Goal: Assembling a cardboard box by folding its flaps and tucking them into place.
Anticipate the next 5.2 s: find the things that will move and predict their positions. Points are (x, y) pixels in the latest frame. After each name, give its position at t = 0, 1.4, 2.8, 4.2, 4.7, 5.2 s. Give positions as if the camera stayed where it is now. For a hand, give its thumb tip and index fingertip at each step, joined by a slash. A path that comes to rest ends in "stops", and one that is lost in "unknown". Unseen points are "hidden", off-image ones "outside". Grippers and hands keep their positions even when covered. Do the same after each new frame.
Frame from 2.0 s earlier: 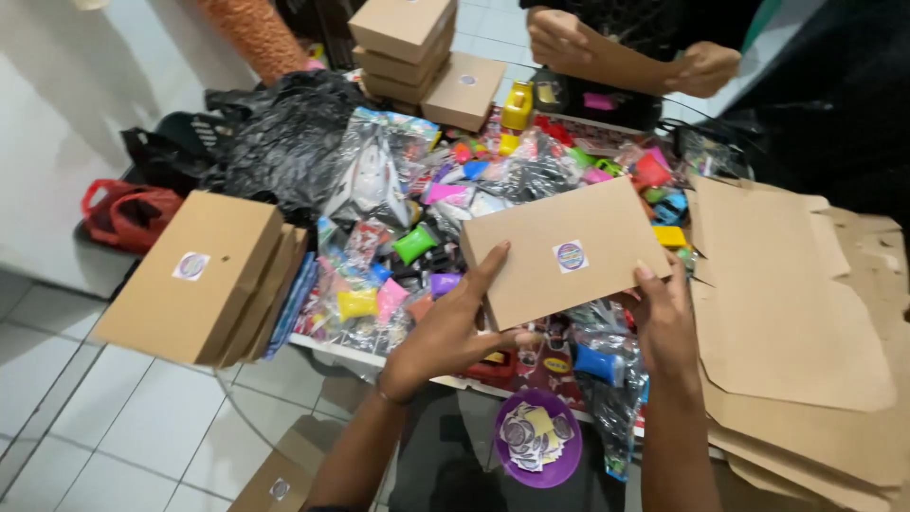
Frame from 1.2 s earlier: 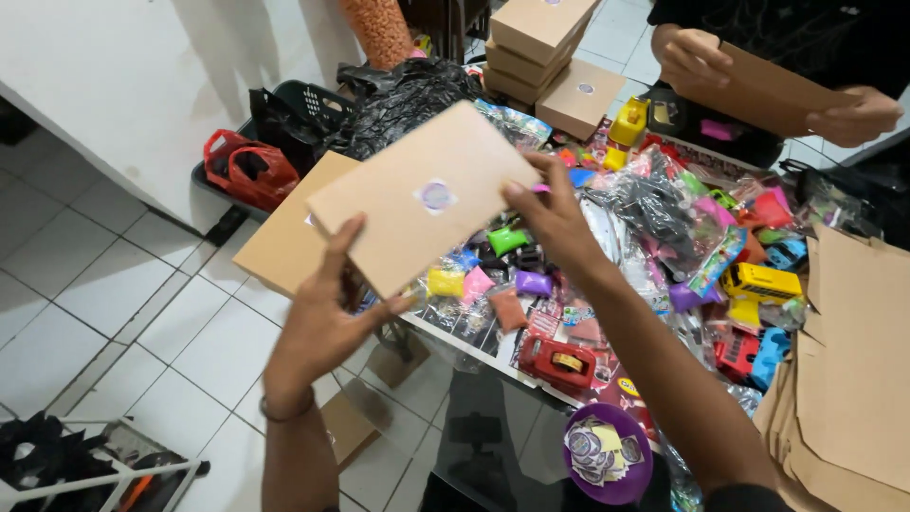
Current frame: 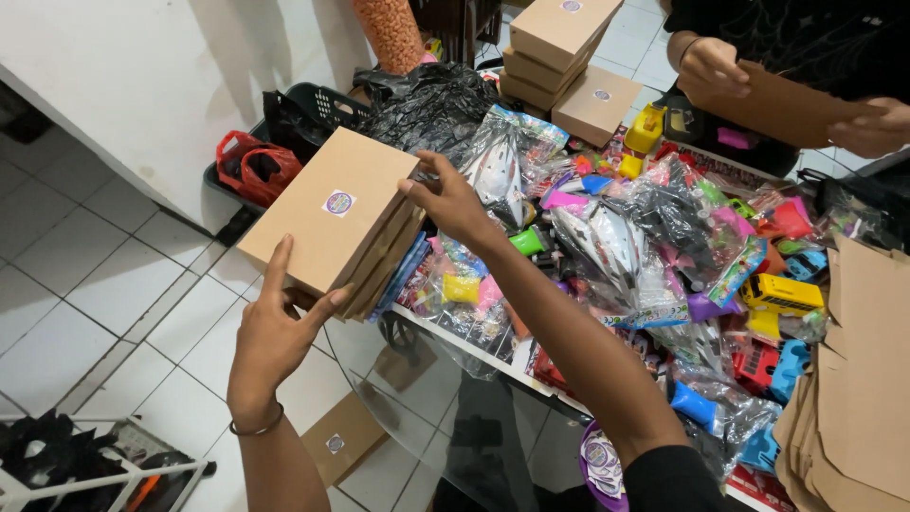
closed cardboard box with round sticker: (336, 208) (115, 316) stops
die-cut cardboard box blank: (872, 364) (872, 364) (665, 206) (571, 277) (576, 273) (567, 284)
left hand: (346, 289)/(291, 241) (443, 351)/(432, 318) (526, 358)/(525, 311) (506, 299)/(490, 246) (484, 282)/(481, 244) (495, 282)/(500, 244)
right hand: (401, 183)/(418, 153) (619, 237)/(617, 225) (699, 238)/(704, 222) (703, 305)/(711, 280) (750, 287)/(710, 276) (650, 300)/(646, 298)

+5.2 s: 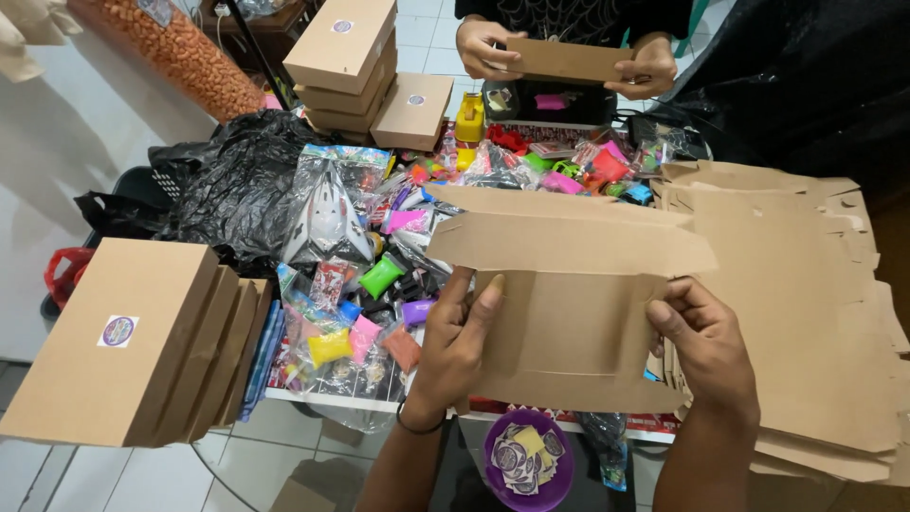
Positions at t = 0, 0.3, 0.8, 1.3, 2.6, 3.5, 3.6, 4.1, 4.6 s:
die-cut cardboard box blank: (572, 294) (580, 295) (575, 299) (581, 301) (607, 298) (554, 277) (556, 278) (557, 282) (561, 294)
left hand: (498, 294)/(502, 254) (502, 291)/(508, 295) (482, 278)/(501, 277) (505, 294)/(499, 274) (530, 354)/(515, 251) (486, 296)/(479, 244) (480, 292)/(473, 239) (504, 318)/(462, 225) (518, 414)/(476, 246)
right hand: (658, 308)/(654, 305) (665, 310)/(671, 316) (663, 303)/(655, 299) (657, 307)/(642, 312) (719, 297)/(687, 281) (669, 352)/(645, 292) (652, 346)/(634, 306) (675, 368)/(667, 262) (669, 335)/(691, 279)

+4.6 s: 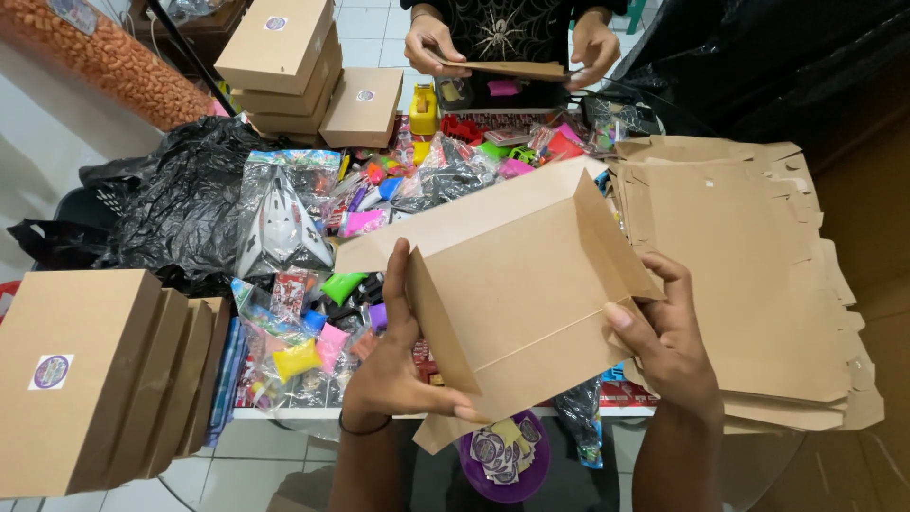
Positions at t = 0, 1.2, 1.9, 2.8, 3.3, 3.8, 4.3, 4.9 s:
die-cut cardboard box blank: (509, 287) (508, 265) (513, 277) (523, 256) (517, 255) (522, 239) (545, 253) (525, 259)
left hand: (473, 415)/(416, 248) (396, 311)/(373, 241) (443, 362)/(374, 250) (440, 318)/(419, 320) (431, 307)/(412, 295) (437, 299)/(399, 257) (513, 334)/(496, 292) (512, 291)/(523, 344)
right hand: (621, 315)/(637, 258) (645, 334)/(669, 269) (646, 343)/(679, 294) (650, 320)/(653, 293) (644, 308)/(655, 320) (597, 296)/(629, 254) (584, 289)/(575, 308) (564, 302)/(549, 314)

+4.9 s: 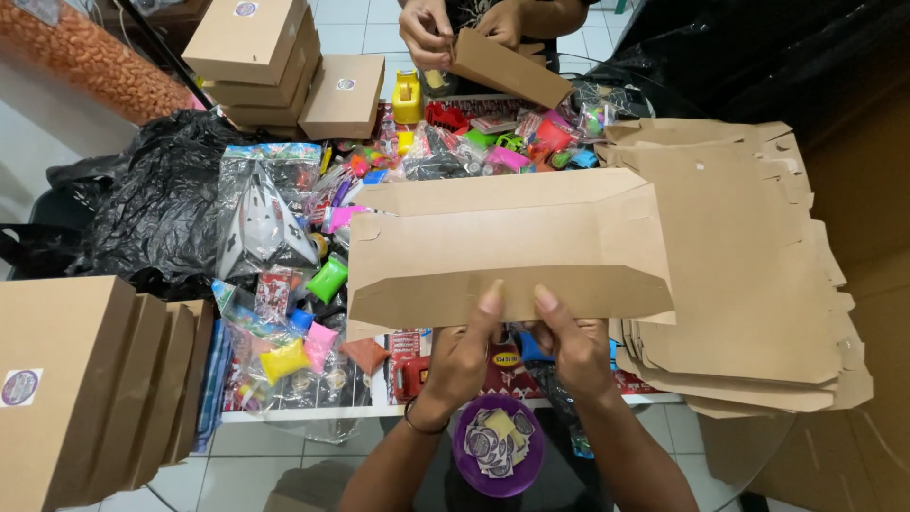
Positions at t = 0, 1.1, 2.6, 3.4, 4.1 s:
die-cut cardboard box blank: (508, 250) (499, 232) (504, 277) (505, 278) (508, 264)
left hand: (494, 285)/(508, 339) (395, 277)/(433, 288) (386, 267)/(379, 235) (423, 309)/(414, 265) (411, 297)/(404, 280)
right hand: (550, 293)/(534, 306) (600, 286)/(563, 309) (618, 281)/(631, 243) (615, 278)/(616, 250) (615, 285)/(607, 257)

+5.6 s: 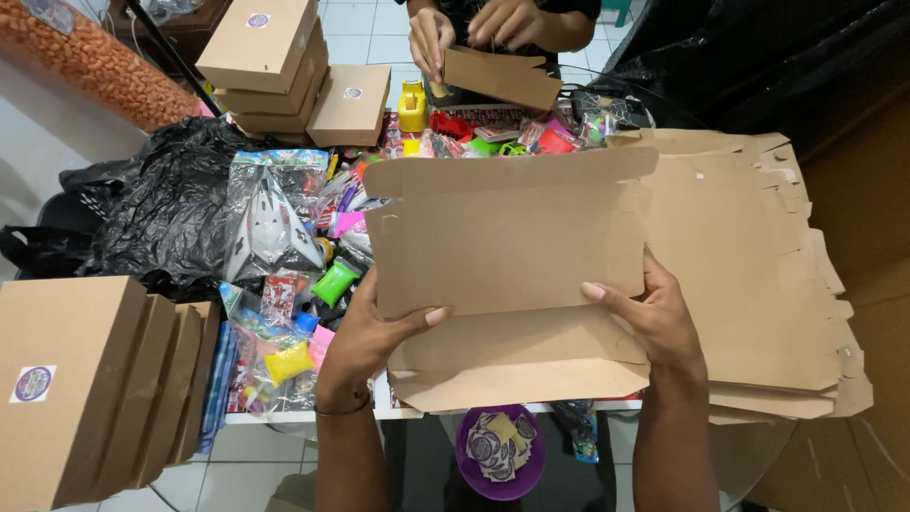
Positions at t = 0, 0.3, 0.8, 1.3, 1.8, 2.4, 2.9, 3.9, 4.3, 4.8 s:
die-cut cardboard box blank: (512, 282) (514, 279) (521, 265) (527, 255) (527, 267) (515, 279) stops
left hand: (444, 319)/(424, 265) (445, 307)/(426, 262) (433, 310)/(427, 289) (396, 276)/(414, 263) (406, 314)/(405, 234) (439, 307)/(397, 228) (441, 298)/(411, 246) (434, 292)/(410, 272) (352, 264)/(417, 255) (430, 277)/(417, 295)
right hand: (583, 292)/(599, 272) (590, 287)/(611, 250) (619, 274)/(619, 268) (630, 271)/(622, 264) (611, 277)/(618, 264) (591, 285)/(614, 258) (591, 289)/(621, 238) (594, 274)/(632, 244) (639, 263)/(645, 243) (652, 264)/(608, 248)

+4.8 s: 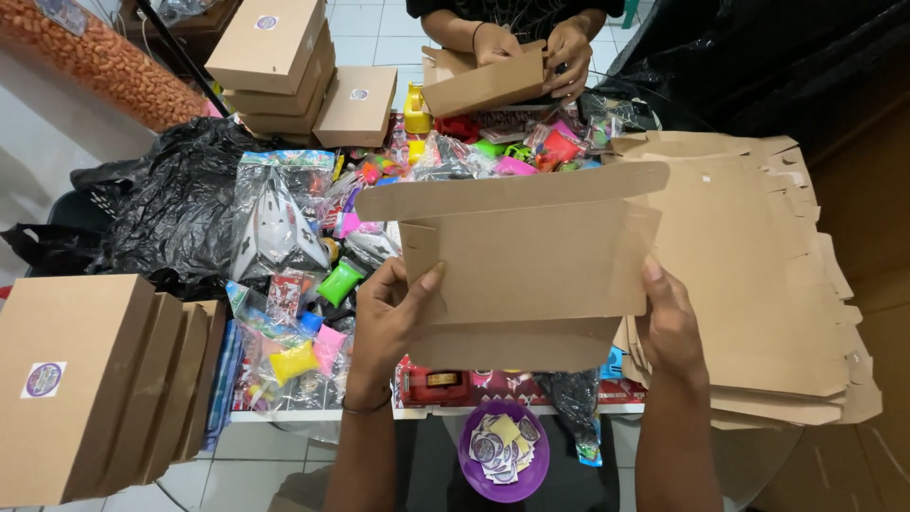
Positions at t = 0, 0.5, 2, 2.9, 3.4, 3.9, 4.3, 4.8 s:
die-cut cardboard box blank: (523, 273) (528, 276) (523, 288) (531, 304) (532, 319) (558, 290) (492, 241) (474, 236)
left hand: (436, 276)/(423, 293) (438, 268)/(438, 296) (396, 290)/(425, 258) (441, 304)/(423, 253) (429, 296)/(443, 300) (460, 318)/(462, 294) (401, 282)/(401, 266) (405, 263)/(402, 255)
right hand: (658, 265)/(614, 249) (602, 277)/(614, 290) (683, 291)/(635, 250) (621, 280)/(649, 244) (642, 284)/(641, 288) (698, 272)/(719, 261) (614, 276)/(647, 224) (601, 271)/(594, 258)

